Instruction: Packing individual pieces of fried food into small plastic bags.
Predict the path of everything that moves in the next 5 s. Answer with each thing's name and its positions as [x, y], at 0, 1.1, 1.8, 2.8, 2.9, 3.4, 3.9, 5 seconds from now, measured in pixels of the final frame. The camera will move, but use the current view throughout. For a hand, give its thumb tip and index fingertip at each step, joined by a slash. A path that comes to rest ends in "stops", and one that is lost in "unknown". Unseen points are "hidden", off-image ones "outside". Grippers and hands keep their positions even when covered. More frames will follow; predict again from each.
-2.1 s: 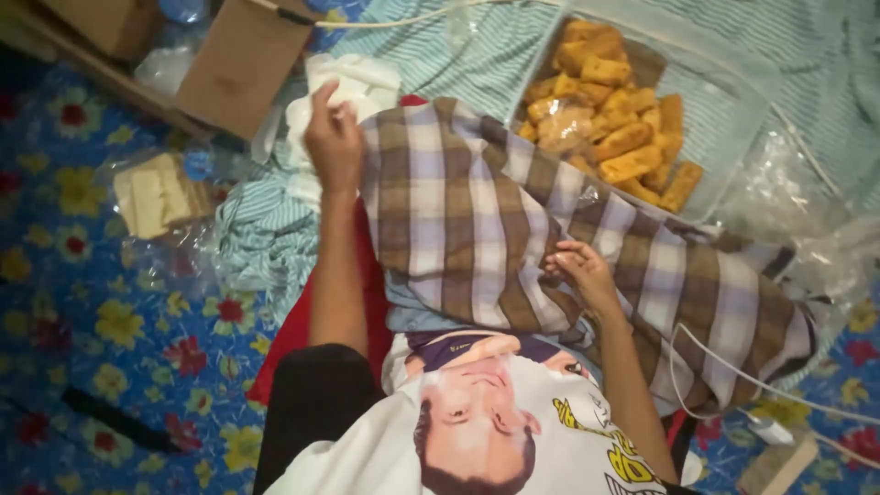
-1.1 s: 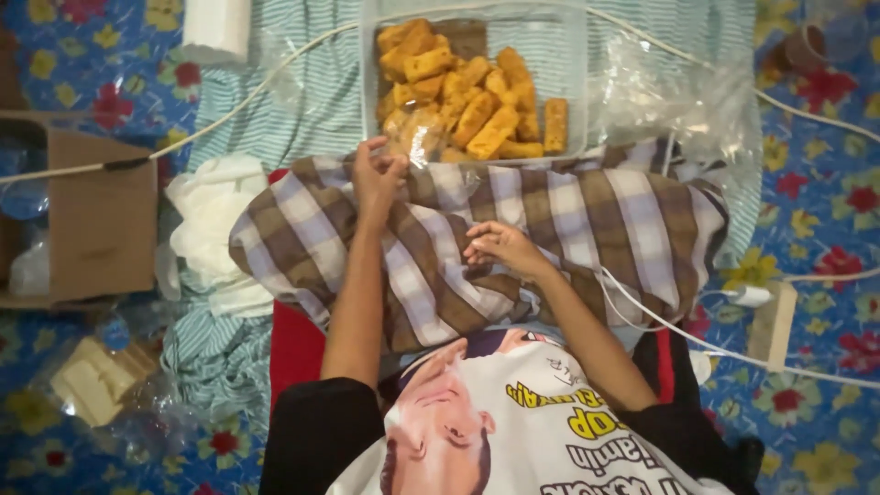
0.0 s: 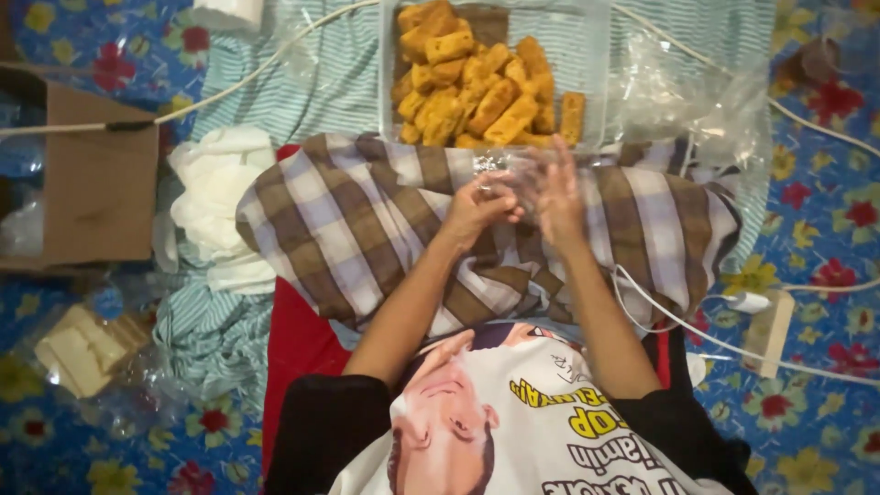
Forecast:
small clear plastic bag: [528, 176] [515, 204] [521, 217] [514, 202] [513, 201] [528, 202] [529, 205] [535, 205]
white oval paper liner: hidden [232, 145] [238, 121] [499, 140] [510, 153] [555, 154] [575, 155] [580, 155]
left hand: [512, 203]/[508, 175] [239, 157]/[237, 135] [228, 127]/[228, 128] [480, 154]/[469, 126] [488, 160]/[481, 133] [477, 156]/[483, 127] [644, 326]/[579, 359] outside/[707, 488]
right hand: [554, 166]/[557, 137] [607, 172]/[539, 156] [562, 177]/[533, 173] [524, 161]/[532, 137] [517, 155]/[520, 138] [568, 133]/[557, 124] [607, 146]/[581, 122] [619, 147]/[591, 119]

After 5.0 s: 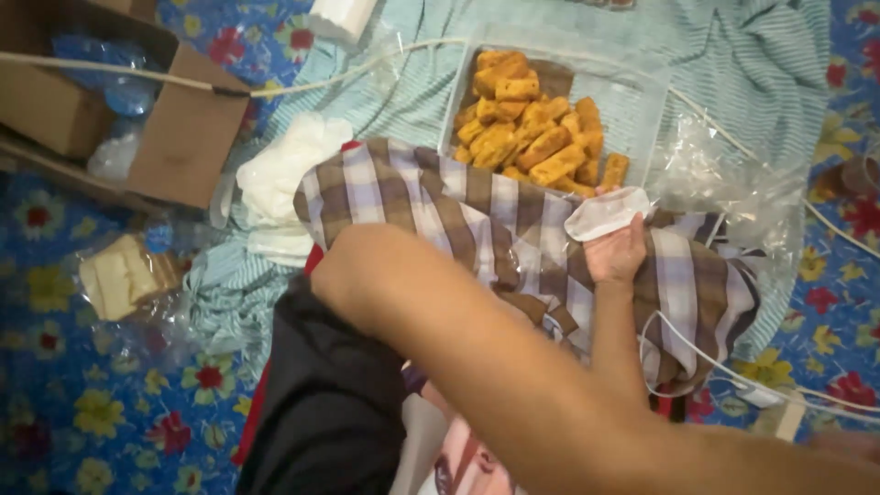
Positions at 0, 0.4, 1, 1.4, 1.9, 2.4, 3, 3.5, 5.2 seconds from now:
small clear plastic bag: [558, 250] [555, 259] [550, 273] [549, 271] stops
white oval paper liner: [606, 214] [602, 223] [596, 237] stops
left hand: [707, 372]/[672, 365] [681, 365]/[667, 363] [454, 186]/[457, 186] [486, 205]/[481, 222] [498, 251]/[480, 254] stops
right hand: [644, 212]/[621, 184] [641, 224]/[614, 197] [634, 236]/[609, 209] [631, 235]/[604, 209] [631, 236]/[605, 209] [629, 238]/[604, 211] stops

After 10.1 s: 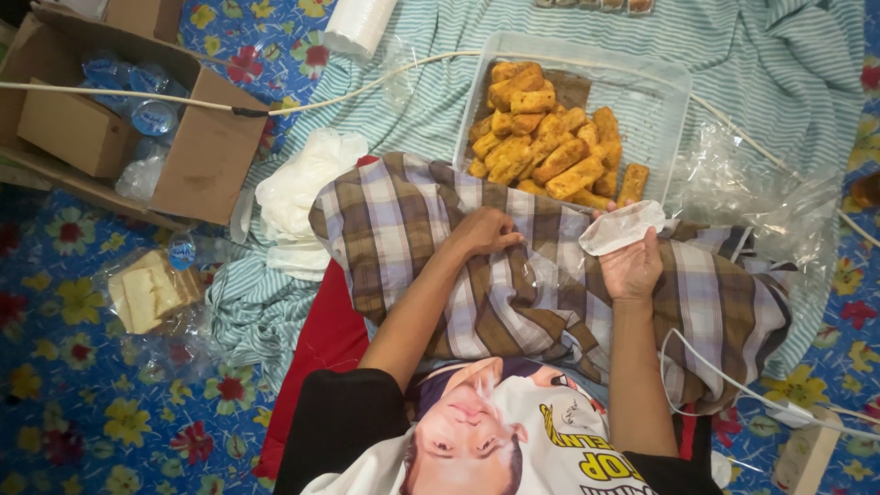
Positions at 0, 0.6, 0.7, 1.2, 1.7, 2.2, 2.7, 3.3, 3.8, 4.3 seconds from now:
golden fried food stick: hidden hidden hidden [510, 150] [510, 150] [510, 150] [509, 150] [511, 147] [501, 142] [531, 138]
left hand: [519, 239]/[502, 241] [519, 238]/[502, 240] [518, 238]/[502, 239] [513, 187]/[508, 185] [524, 170]/[512, 142] [519, 173]/[511, 144] [518, 171]/[509, 145] [516, 169]/[508, 140] [512, 155]/[497, 130] [536, 151]/[529, 123]
right hand: [657, 226]/[631, 199] [657, 226]/[631, 198] [657, 225]/[632, 198] [656, 220]/[633, 194] [655, 220]/[632, 194] [655, 218]/[633, 191] [655, 217]/[632, 191] [659, 220]/[637, 191] [659, 222]/[636, 194] [675, 223]/[633, 187]

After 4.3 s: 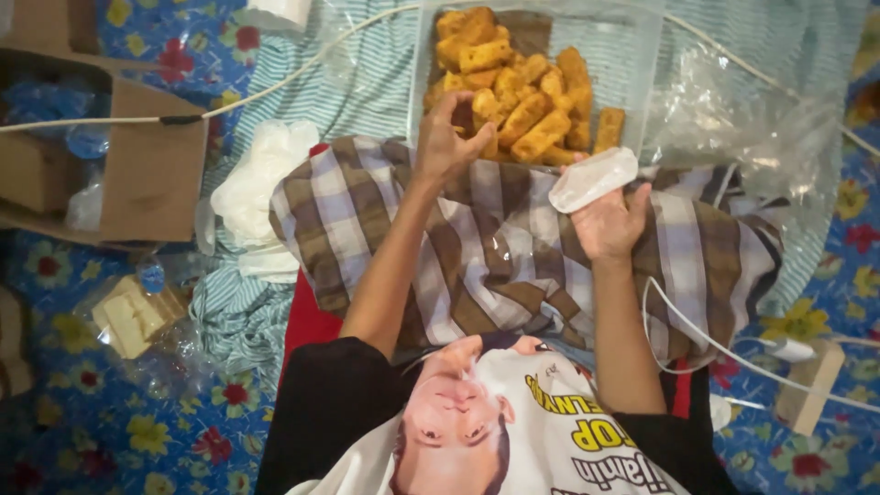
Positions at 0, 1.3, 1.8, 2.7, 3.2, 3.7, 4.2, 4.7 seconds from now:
white oval paper liner: [593, 180] [596, 170] [588, 177] [585, 183] [583, 179] [583, 176] [578, 173] [571, 175]
golden fried food stick: [484, 110] [596, 173] [586, 180] [581, 186] [579, 182] [580, 178] [577, 174] [570, 177]
left hand: [489, 129]/[476, 98] [607, 194]/[595, 162] [561, 189]/[555, 174] [550, 197]/[548, 191] [562, 212]/[552, 186] [554, 208]/[558, 185] [545, 193]/[557, 188] [568, 209]/[549, 160]
right hand: [650, 189]/[604, 149] [646, 193]/[604, 156] [648, 184]/[600, 150] [644, 185]/[585, 153] [646, 183]/[590, 152] [647, 179]/[589, 149] [639, 175]/[583, 146] [627, 172]/[582, 143]

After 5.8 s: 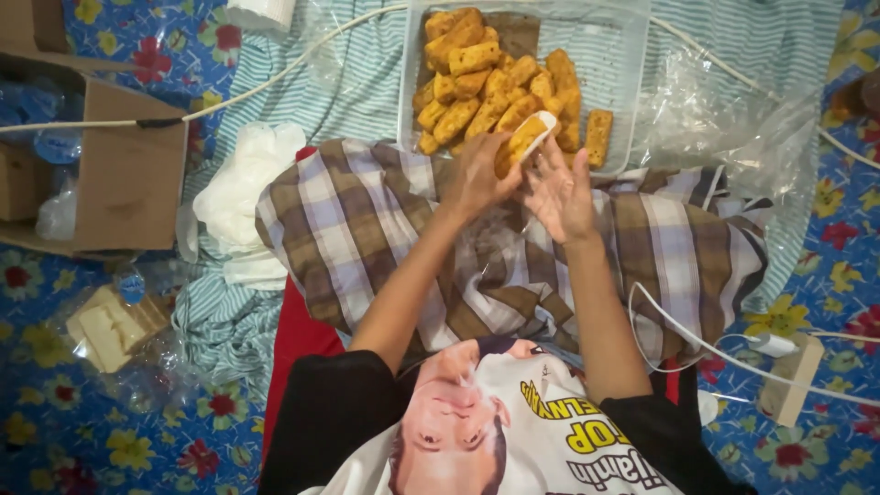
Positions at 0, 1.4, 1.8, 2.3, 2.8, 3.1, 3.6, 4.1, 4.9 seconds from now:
small clear plastic bag: [509, 223] [510, 206] [525, 175] [518, 193] [525, 199] [528, 203] [512, 193] [558, 153] [575, 172]
white oval paper liner: [527, 143] [521, 119] [510, 128] [510, 128] [510, 128] [510, 128] [510, 128] [510, 128] [526, 113]
golden fried food stick: [521, 143] [519, 119] [510, 128] [510, 128] [510, 128] [510, 128] [510, 128] [510, 128] [525, 114]
left hand: [522, 168]/[510, 133] [511, 145]/[500, 110] [466, 147]/[457, 136] [446, 169]/[447, 159] [441, 167]/[415, 143] [456, 174]/[432, 150] [432, 157]/[413, 135] [438, 101]/[434, 79] [541, 159]/[535, 101]
right hand: [586, 151]/[541, 126] [541, 177]/[548, 171] [596, 162]/[597, 161] [600, 177]/[596, 178] [599, 193]/[593, 186] [594, 196]/[584, 196] [597, 187]/[585, 190] [627, 152]/[616, 157] [611, 145]/[598, 151]

